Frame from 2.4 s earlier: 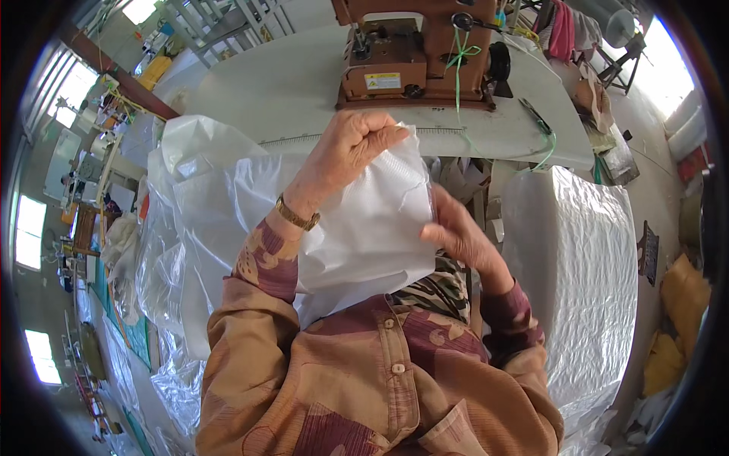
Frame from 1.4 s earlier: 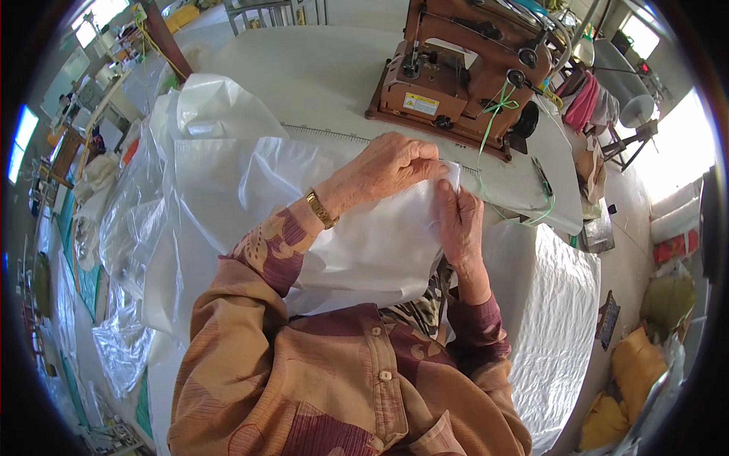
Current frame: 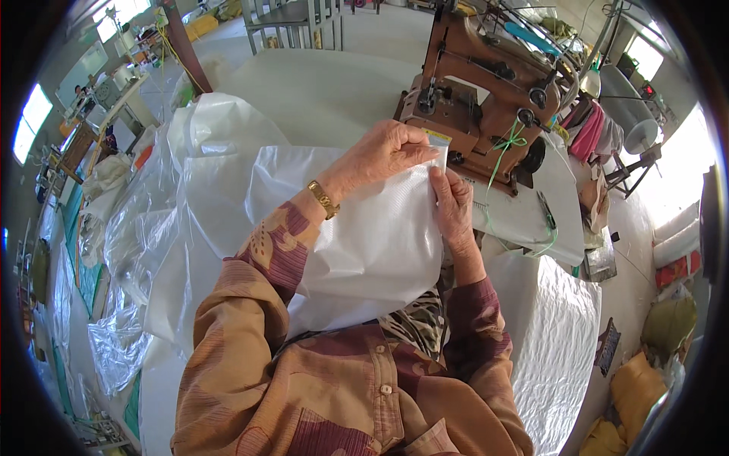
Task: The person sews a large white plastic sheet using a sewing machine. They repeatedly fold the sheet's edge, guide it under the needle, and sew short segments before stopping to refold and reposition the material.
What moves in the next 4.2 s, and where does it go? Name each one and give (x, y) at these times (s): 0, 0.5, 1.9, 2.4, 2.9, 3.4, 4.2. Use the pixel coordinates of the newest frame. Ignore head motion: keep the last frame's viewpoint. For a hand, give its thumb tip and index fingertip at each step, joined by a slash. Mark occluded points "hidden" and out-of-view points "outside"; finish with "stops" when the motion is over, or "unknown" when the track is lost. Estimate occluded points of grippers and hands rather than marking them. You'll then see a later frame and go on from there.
large white plastic sheet: (290, 205) (267, 180) (282, 165) (279, 166) (284, 168) (299, 179) (298, 201)
left hand: (436, 154)/(413, 155) (437, 106)/(418, 110) (411, 98)/(410, 94) (410, 95)/(409, 94) (412, 89)/(412, 88) (363, 251)/(361, 213) (131, 328)/(92, 276)
right hand: (434, 168)/(437, 194) (422, 151)/(440, 117) (426, 122)/(426, 111) (428, 122)/(425, 110) (434, 128)/(429, 110) (430, 127)/(426, 106) (283, 271)/(271, 252)

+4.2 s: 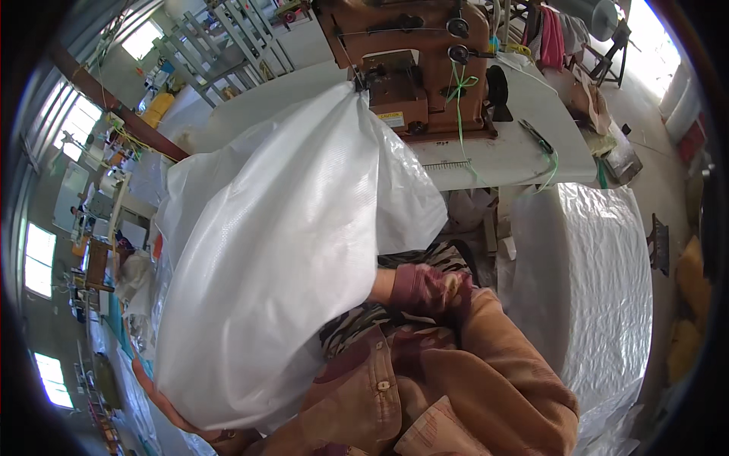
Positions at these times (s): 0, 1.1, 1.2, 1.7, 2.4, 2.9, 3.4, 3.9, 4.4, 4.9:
large white plastic sheet: (285, 239) (295, 227) (285, 227) (283, 223) (274, 244) (282, 261) (277, 254) (277, 230) (236, 220) (251, 257)
left hand: (181, 397)/(140, 368) (248, 274)/(255, 274) (242, 266)/(247, 270) (288, 288)/(289, 286) (292, 286)/(302, 294) (337, 302)/(340, 302) (345, 303)/(340, 309) (232, 246)/(228, 240) (299, 311)/(296, 308) (293, 295)/(292, 288)
right hand: (306, 302)/(289, 289) (344, 221)/(336, 224) (351, 193)/(343, 200) (326, 252)/(320, 246) (424, 256)/(425, 246) (369, 319)/(371, 316) (351, 350)/(349, 340) (302, 264)/(304, 235) (278, 281)/(273, 264) (333, 331)/(316, 325)

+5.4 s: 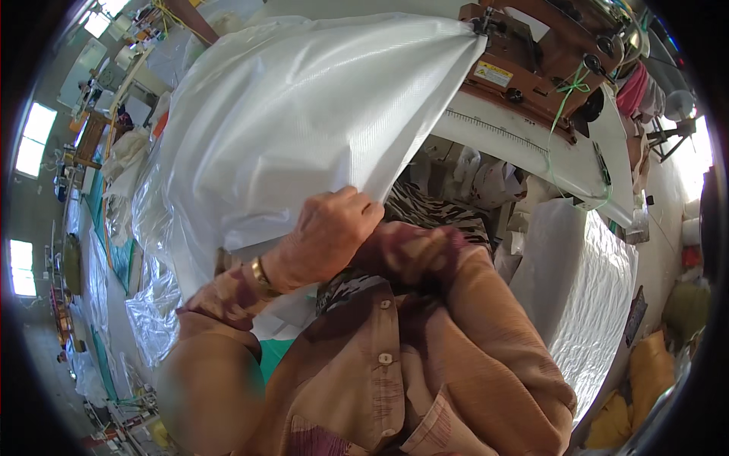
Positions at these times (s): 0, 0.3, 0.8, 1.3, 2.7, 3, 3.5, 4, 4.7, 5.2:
large white plastic sheet: (296, 137) (307, 144) (324, 154) (319, 172) (315, 174) (318, 158) (320, 145) (333, 123) (340, 83) (326, 119)
left hand: (363, 224)/(361, 221) (376, 219)/(375, 213) (389, 219)/(392, 213) (383, 224)/(386, 205) (396, 212)/(403, 192) (391, 206)/(396, 194) (393, 211)/(399, 197) (420, 218)/(432, 204) (463, 94)/(467, 87) (381, 199)/(373, 173)
right hand: (303, 268)/(286, 255) (343, 224)/(336, 211) (379, 193)/(372, 183) (411, 172)/(407, 166) (417, 182)/(422, 167) (430, 157)/(445, 139) (454, 94)/(465, 83) (467, 80)/(472, 96) (477, 77)/(470, 88) (468, 109)/(457, 124)

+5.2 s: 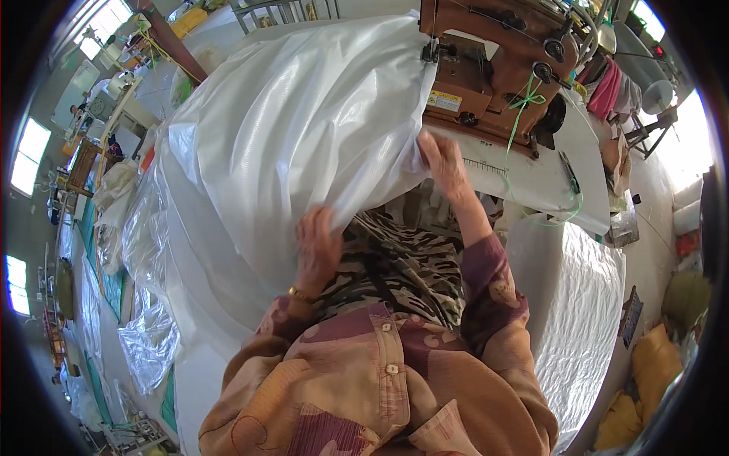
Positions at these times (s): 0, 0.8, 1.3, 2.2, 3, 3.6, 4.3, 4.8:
large white plastic sheet: (285, 160) (288, 173) (298, 175) (293, 197) (300, 197) (291, 206) (283, 213) (292, 157)
left hand: (342, 232)/(332, 208) (265, 296)/(276, 292) (320, 283)/(312, 256) (321, 281)/(317, 280) (328, 270)/(318, 275) (311, 267)/(314, 272) (336, 287)/(335, 284) (297, 287)/(307, 282)
right hand: (418, 139)/(411, 154) (403, 225)/(402, 214) (332, 268)/(328, 277) (338, 291)/(350, 294) (335, 319)/(331, 310) (395, 275)/(398, 269) (335, 330)/(333, 315) (308, 194)/(317, 181)

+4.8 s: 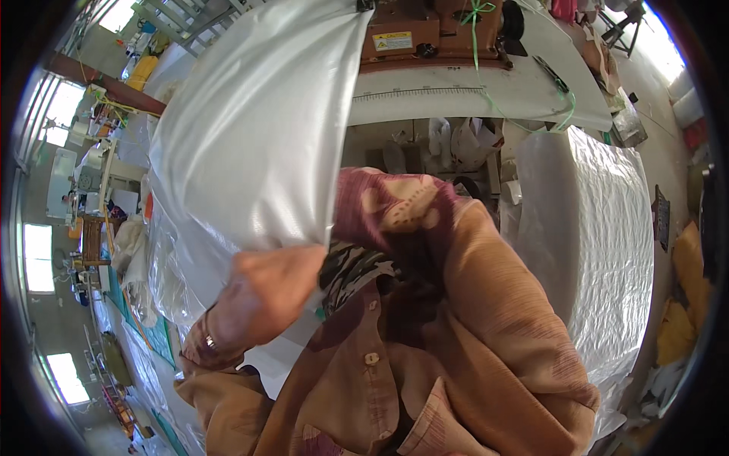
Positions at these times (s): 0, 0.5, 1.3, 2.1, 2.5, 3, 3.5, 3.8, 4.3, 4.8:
large white plastic sheet: (256, 154) (270, 191) (279, 218) (266, 224) (254, 196) (246, 170) (256, 138) (253, 123) (250, 115) (253, 145)
left hand: (296, 270)/(302, 261) (345, 229)/(344, 227) (356, 227)/(344, 214) (341, 229)/(333, 208) (327, 228)/(327, 213) (341, 232)/(345, 217) (359, 204)/(365, 187) (364, 150)/(366, 146) (360, 76)/(352, 65) (324, 219)/(316, 214)
right hand: (291, 184)/(295, 169) (359, 191)/(356, 185) (351, 199)/(345, 193) (340, 199)/(340, 189) (344, 161)/(351, 138) (351, 82)/(352, 61) (352, 72)/(375, 63) (352, 70)/(372, 64) (359, 56)/(363, 64) (383, 134)/(386, 120)

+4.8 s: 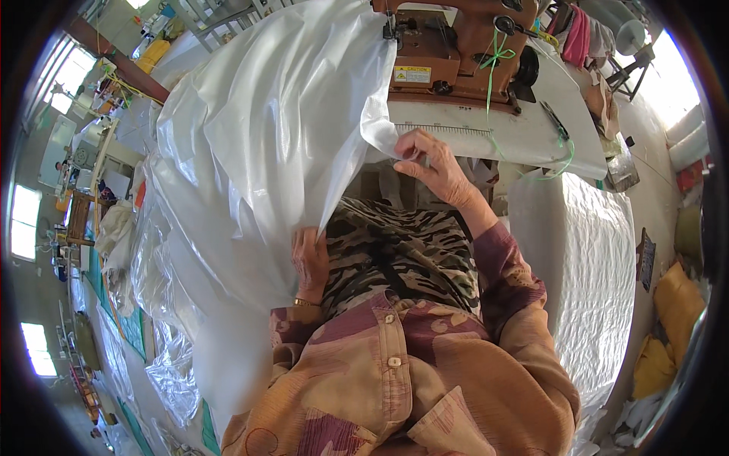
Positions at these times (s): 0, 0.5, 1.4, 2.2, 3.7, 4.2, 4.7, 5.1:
large white plastic sheet: (268, 148) (272, 152) (285, 167) (282, 164) (300, 182) (295, 196) (268, 211) (266, 220)
left hand: (323, 233)/(316, 227) (266, 255)/(265, 231) (319, 237)/(314, 234) (293, 203)/(292, 208) (350, 228)/(351, 234) (348, 228)/(350, 228) (364, 230)/(366, 201) (348, 190)/(348, 204)
right hand: (398, 163)/(404, 150) (435, 193)/(429, 203) (345, 269)/(355, 260) (385, 159)/(392, 141) (357, 290)/(357, 277) (422, 208)/(431, 202) (371, 211)/(370, 203) (374, 216)/(362, 204)

